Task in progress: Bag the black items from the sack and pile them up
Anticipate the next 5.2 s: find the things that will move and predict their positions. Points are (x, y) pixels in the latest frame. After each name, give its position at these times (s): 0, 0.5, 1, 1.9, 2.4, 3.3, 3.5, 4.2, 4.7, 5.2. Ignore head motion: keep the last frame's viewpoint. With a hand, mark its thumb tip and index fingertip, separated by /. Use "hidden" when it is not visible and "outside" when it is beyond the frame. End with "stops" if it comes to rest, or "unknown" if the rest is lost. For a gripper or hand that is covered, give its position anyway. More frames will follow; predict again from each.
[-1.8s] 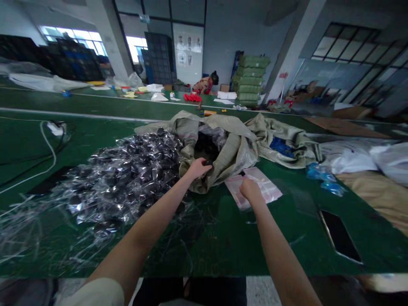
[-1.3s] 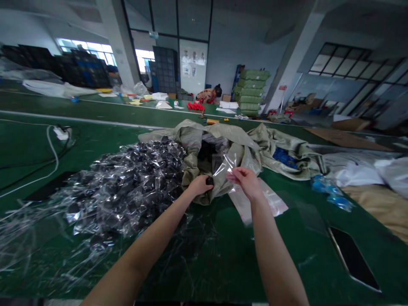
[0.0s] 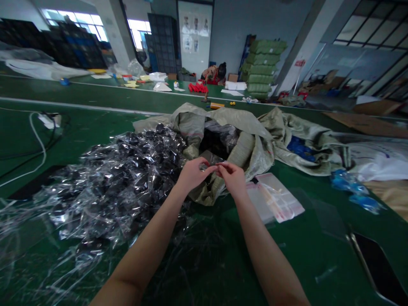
black round disc: hidden hidden (205, 172) (210, 166) (191, 157) (146, 141) (154, 141) (206, 160) (212, 160) (214, 162)
clear plastic bag: (212, 172) (211, 169) (194, 148) (202, 158) (187, 153) (149, 135) (159, 136) (201, 153) (207, 155) (208, 159)
left hand: (214, 167)/(209, 167) (205, 163)/(205, 163) (191, 157)/(191, 159) (201, 161)/(201, 166) (187, 153)/(189, 156) (136, 141)/(139, 147) (143, 139)/(147, 146) (200, 154)/(199, 158) (203, 159)/(201, 162) (206, 162)/(205, 169)
right hand: (218, 166)/(216, 165) (219, 166)/(215, 164) (206, 176)/(207, 171) (210, 174)/(211, 160) (194, 163)/(190, 150) (169, 168)/(167, 167) (176, 168)/(173, 164) (207, 169)/(211, 159) (214, 168)/(214, 156) (217, 169)/(214, 154)

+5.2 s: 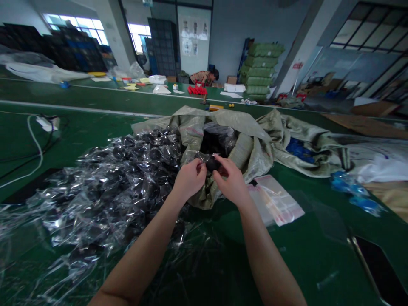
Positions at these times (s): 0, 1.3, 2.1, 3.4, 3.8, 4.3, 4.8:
black round disc: (212, 164) (214, 179) (212, 186) (202, 171) (203, 173) (206, 176) (207, 179)
clear plastic bag: (205, 161) (215, 177) (214, 180) (202, 169) (201, 167) (206, 173) (207, 177)
left hand: (204, 164)/(203, 171) (207, 170)/(204, 189) (210, 170)/(212, 173) (193, 159)/(191, 162) (190, 159)/(189, 161) (206, 163)/(207, 162) (208, 166)/(210, 165)
right hand: (215, 171)/(212, 155) (229, 167)/(230, 175) (222, 170)/(223, 173) (217, 162)/(216, 165) (217, 162)/(214, 164) (212, 165)/(210, 163) (213, 168)/(207, 166)

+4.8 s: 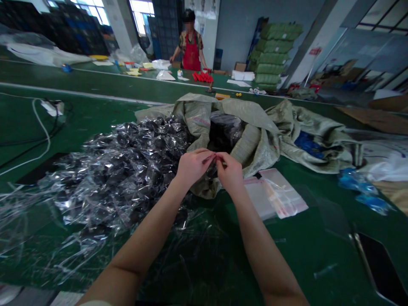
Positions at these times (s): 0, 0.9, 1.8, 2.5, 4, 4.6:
black round disc: (211, 170) (212, 169) (211, 169) (211, 169) (215, 162) (215, 159)
clear plastic bag: (211, 167) (212, 167) (211, 168) (211, 168) (219, 158) (217, 158)
left hand: (213, 157)/(215, 156) (210, 155)/(213, 157) (211, 156)/(214, 157) (212, 157)/(216, 159) (211, 148)/(210, 155) (211, 149)/(209, 150)
right hand: (218, 159)/(212, 157) (218, 160)/(213, 161) (216, 162)/(211, 161) (218, 162)/(212, 161) (236, 149)/(235, 147) (225, 154)/(226, 156)

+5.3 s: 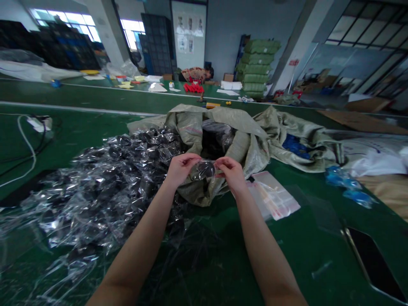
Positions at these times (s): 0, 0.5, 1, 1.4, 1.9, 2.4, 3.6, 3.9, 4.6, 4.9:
black round disc: (206, 170) (205, 167) (207, 163) (207, 163) (209, 163) (211, 164) (215, 160) (211, 161) (154, 134) hidden
clear plastic bag: (205, 169) (205, 167) (207, 163) (207, 163) (209, 163) (211, 164) (215, 160) (211, 161) (154, 134) hidden
left hand: (199, 160)/(201, 159) (199, 160)/(200, 159) (195, 149)/(197, 160) (204, 158)/(201, 166) (205, 164)/(200, 168) (205, 161)/(207, 166) (201, 155)/(201, 165) (202, 154)/(199, 164) (165, 136)/(152, 136) (200, 143)/(198, 142)
right hand: (216, 163)/(216, 162) (217, 164)/(212, 163) (222, 166)/(214, 161) (222, 169)/(211, 161) (224, 164)/(215, 161) (224, 166)/(214, 160) (224, 158)/(224, 161) (222, 159)/(222, 161) (231, 168)/(230, 168) (236, 187)/(238, 186)

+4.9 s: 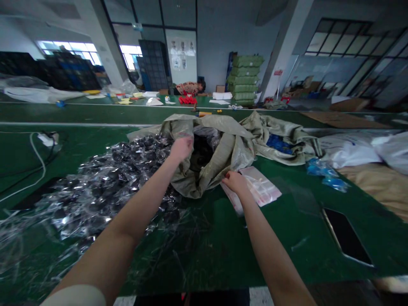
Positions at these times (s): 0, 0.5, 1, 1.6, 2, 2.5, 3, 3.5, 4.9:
black round disc: hidden (206, 155) (204, 173) (197, 184) (205, 207) (227, 222) (250, 239) hidden hidden
clear plastic bag: hidden (235, 195) (235, 194) (209, 176) (200, 178) (199, 175) (199, 175) (198, 172) (194, 168)
left hand: (190, 144)/(189, 143) (205, 158)/(201, 155) (209, 178)/(206, 175) (200, 190)/(202, 179) (195, 168)/(196, 169) (194, 166)/(196, 165) (192, 166)/(194, 166) (192, 161)/(195, 161) (190, 164)/(190, 164)
right hand: (224, 180)/(226, 179) (233, 188)/(233, 187) (239, 182)/(237, 183) (212, 167)/(212, 166) (201, 168)/(201, 169) (195, 172)/(203, 179) (239, 253)/(244, 240) (197, 160)/(199, 166) (195, 164)/(197, 169)

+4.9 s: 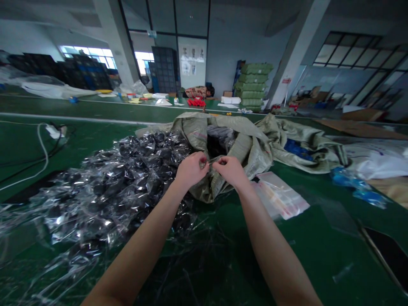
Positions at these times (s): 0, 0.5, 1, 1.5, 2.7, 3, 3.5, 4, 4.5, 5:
black round disc: hidden (228, 160) (227, 160) (227, 160) (216, 160) (222, 159) (209, 155) (210, 158) (206, 159) (206, 156)
clear plastic bag: (211, 169) (212, 156) (210, 156) (210, 152) (204, 159) (203, 154) (198, 149) (198, 149) (196, 151) (190, 149)
left hand: (207, 164)/(206, 164) (204, 154)/(203, 159) (204, 155)/(203, 160) (203, 153)/(200, 159) (200, 156)/(198, 158) (199, 157)/(197, 158) (200, 158)/(198, 159) (197, 156)/(196, 158) (197, 155)/(196, 157) (200, 156)/(199, 159)
right hand: (214, 164)/(215, 170) (217, 154)/(220, 162) (216, 155)/(219, 162) (211, 154)/(219, 163) (211, 163)/(213, 154) (211, 156)/(218, 154) (208, 159)/(212, 146) (210, 161)/(215, 157) (206, 160)/(211, 161) (206, 158)/(211, 157)

